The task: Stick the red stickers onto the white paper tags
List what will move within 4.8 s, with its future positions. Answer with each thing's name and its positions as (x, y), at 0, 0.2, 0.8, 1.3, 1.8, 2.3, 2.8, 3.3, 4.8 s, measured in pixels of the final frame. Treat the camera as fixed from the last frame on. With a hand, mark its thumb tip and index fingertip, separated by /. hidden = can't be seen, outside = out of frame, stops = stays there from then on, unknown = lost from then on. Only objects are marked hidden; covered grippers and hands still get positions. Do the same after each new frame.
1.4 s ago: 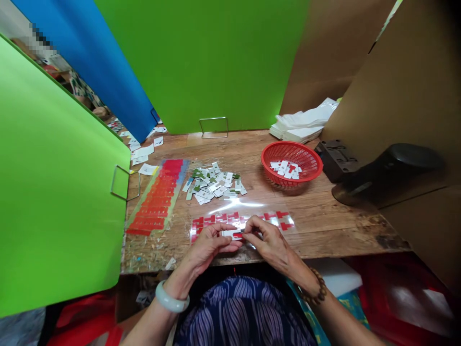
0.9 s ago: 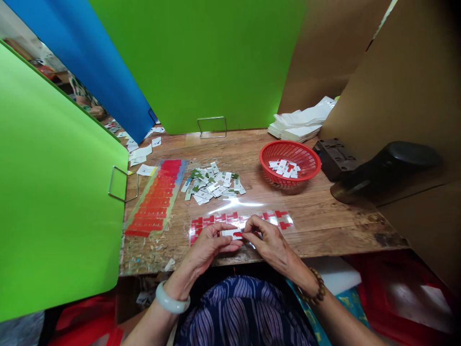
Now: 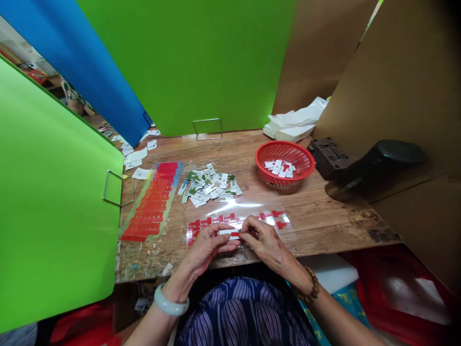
white paper tag: (228, 235) (228, 233) (226, 230) (225, 230) (225, 232) (225, 232) (238, 219) hidden hidden
red sticker: (235, 235) (236, 234) (234, 231) (234, 232) (233, 233) (233, 233) (244, 216) hidden hidden
white paper tag: hidden hidden hidden hidden hidden hidden hidden (231, 182) (213, 216)
left hand: (234, 235)/(233, 228) (236, 232)/(233, 228) (234, 231)/(230, 224) (234, 232)/(229, 226) (234, 233)/(230, 228) (233, 233)/(229, 228) (228, 224)/(227, 219) (227, 224)/(225, 223) (215, 217)/(213, 216)
right hand: (245, 233)/(244, 237) (244, 233)/(243, 237) (244, 230)/(242, 234) (244, 229)/(242, 234) (243, 228)/(244, 218) (235, 225)/(239, 236) (245, 216)/(251, 216) (232, 186)/(234, 186) (235, 215)/(233, 217)

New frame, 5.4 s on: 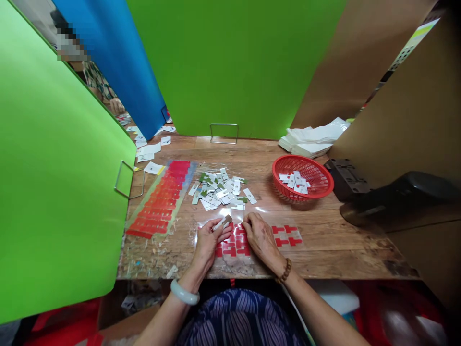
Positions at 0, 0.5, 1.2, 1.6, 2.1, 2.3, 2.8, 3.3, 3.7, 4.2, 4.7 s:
white paper tag: (223, 224) (223, 223) (224, 224) (232, 240) (237, 242) (239, 242) (238, 242) (236, 241) stops
red sticker: hidden (239, 227) (243, 228) (243, 239) stops
left hand: (227, 224)/(223, 221) (225, 225)/(222, 221) (227, 226)/(223, 220) (238, 246)/(237, 233) (245, 249)/(242, 236) (246, 248)/(242, 235) (249, 248)/(243, 236) (247, 242)/(241, 235) (246, 245)/(239, 237) stops
right hand: (248, 224)/(245, 226) (245, 225)/(245, 227) (248, 231)/(251, 233) (251, 240)/(253, 242) (255, 243)/(255, 248) (255, 243)/(256, 247) (255, 243)/(256, 248) (253, 244)/(254, 248) (254, 240)/(253, 244) (252, 241)/(251, 244) (251, 233)/(250, 241)

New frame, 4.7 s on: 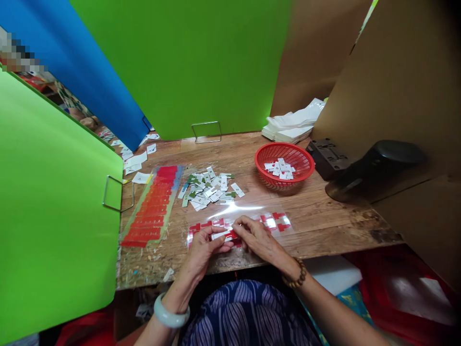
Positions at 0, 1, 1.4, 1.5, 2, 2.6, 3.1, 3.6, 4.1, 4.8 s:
white paper tag: (237, 189) (235, 191) (228, 214) (224, 227) (220, 223) (218, 223) (218, 223) (219, 223) (219, 224) (224, 229)
left hand: (230, 237)/(225, 231) (224, 227)/(221, 223) (216, 218)/(223, 221) (221, 221)/(223, 221) (219, 225)/(215, 221) (222, 225)/(217, 220) (222, 226)/(217, 220) (222, 225)/(217, 220) (221, 226)/(217, 221) (228, 235)/(225, 225)
right hand: (236, 226)/(236, 234) (240, 195)/(241, 194) (242, 210)/(238, 215) (239, 221)/(236, 228) (239, 229)/(237, 230) (240, 229)/(235, 231) (239, 228)/(235, 233) (239, 229)/(236, 231) (238, 234)/(236, 238) (240, 228)/(242, 231)

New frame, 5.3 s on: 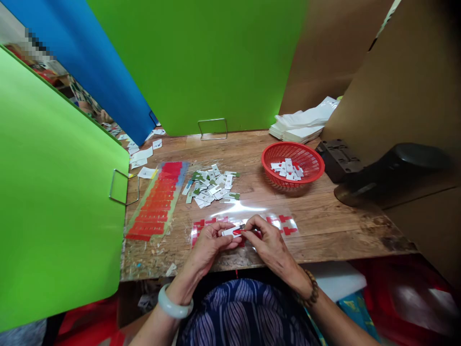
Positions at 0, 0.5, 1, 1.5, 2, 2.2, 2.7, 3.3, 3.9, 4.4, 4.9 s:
left hand: (239, 236)/(234, 226) (240, 235)/(236, 226) (239, 235)/(236, 226) (238, 230)/(234, 225) (236, 230)/(231, 224) (236, 231)/(231, 224) (235, 231)/(231, 225) (233, 232)/(229, 227) (233, 231)/(229, 227) (233, 228)/(230, 222) (241, 229)/(238, 224)
right hand: (247, 231)/(247, 235) (248, 231)/(248, 233) (247, 230)/(247, 233) (245, 232)/(244, 235) (246, 228)/(245, 233) (246, 228)/(244, 231) (244, 227)/(243, 232) (246, 223)/(247, 211) (237, 226)/(237, 232) (277, 192)/(273, 188) (238, 196)/(237, 197)

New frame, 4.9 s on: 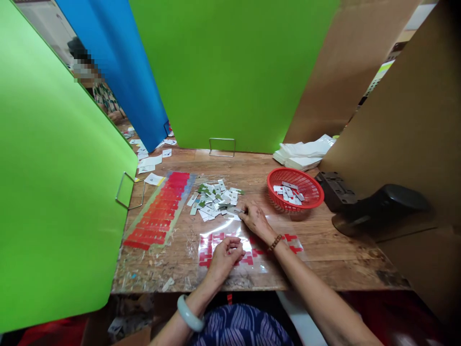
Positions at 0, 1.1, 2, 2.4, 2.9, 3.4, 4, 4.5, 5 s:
white paper tag: (235, 211) (233, 242) (231, 244) (232, 245) (233, 245) (238, 251) stops
red sticker: hidden hidden hidden (244, 262) (251, 261) (247, 253) stops
left hand: (246, 246)/(241, 242) (233, 240)/(229, 241) (236, 247)/(230, 241) (236, 247)/(230, 241) (236, 250)/(232, 240) (244, 259)/(241, 247) (250, 257)/(244, 246) (249, 254)/(243, 246) (247, 251)/(240, 245)
right hand: (242, 213)/(242, 214) (253, 259)/(250, 262) (254, 259)/(248, 254) (253, 263)/(251, 268) (257, 262)/(260, 266) (254, 253)/(256, 257) (255, 253)/(256, 256) (255, 253)/(255, 257) (252, 253)/(252, 257)

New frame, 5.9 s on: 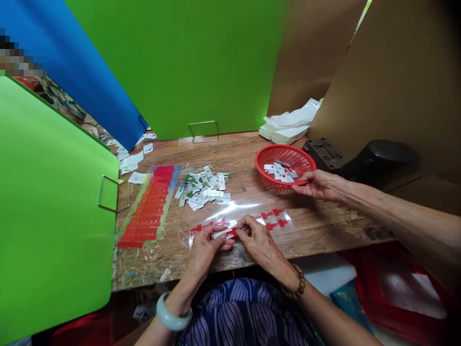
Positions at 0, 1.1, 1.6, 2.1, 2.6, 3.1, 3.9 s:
white paper tag: (223, 233) (218, 235) (217, 235) (217, 236) (217, 237) (223, 240) (253, 247)
red sticker: (231, 233) (226, 233) (227, 233) (227, 235) (227, 236) (231, 239) (259, 247)
left hand: (232, 234)/(226, 228) (225, 235)/(221, 230) (224, 235)/(221, 230) (225, 237)/(223, 232) (225, 238)/(222, 233) (228, 239)/(227, 233) (255, 242)/(251, 244)
right hand: (241, 231)/(238, 233) (235, 231)/(232, 233) (237, 223)/(237, 225) (230, 224)/(234, 239) (228, 230)/(229, 237) (231, 247)/(234, 238) (265, 254)/(255, 246)

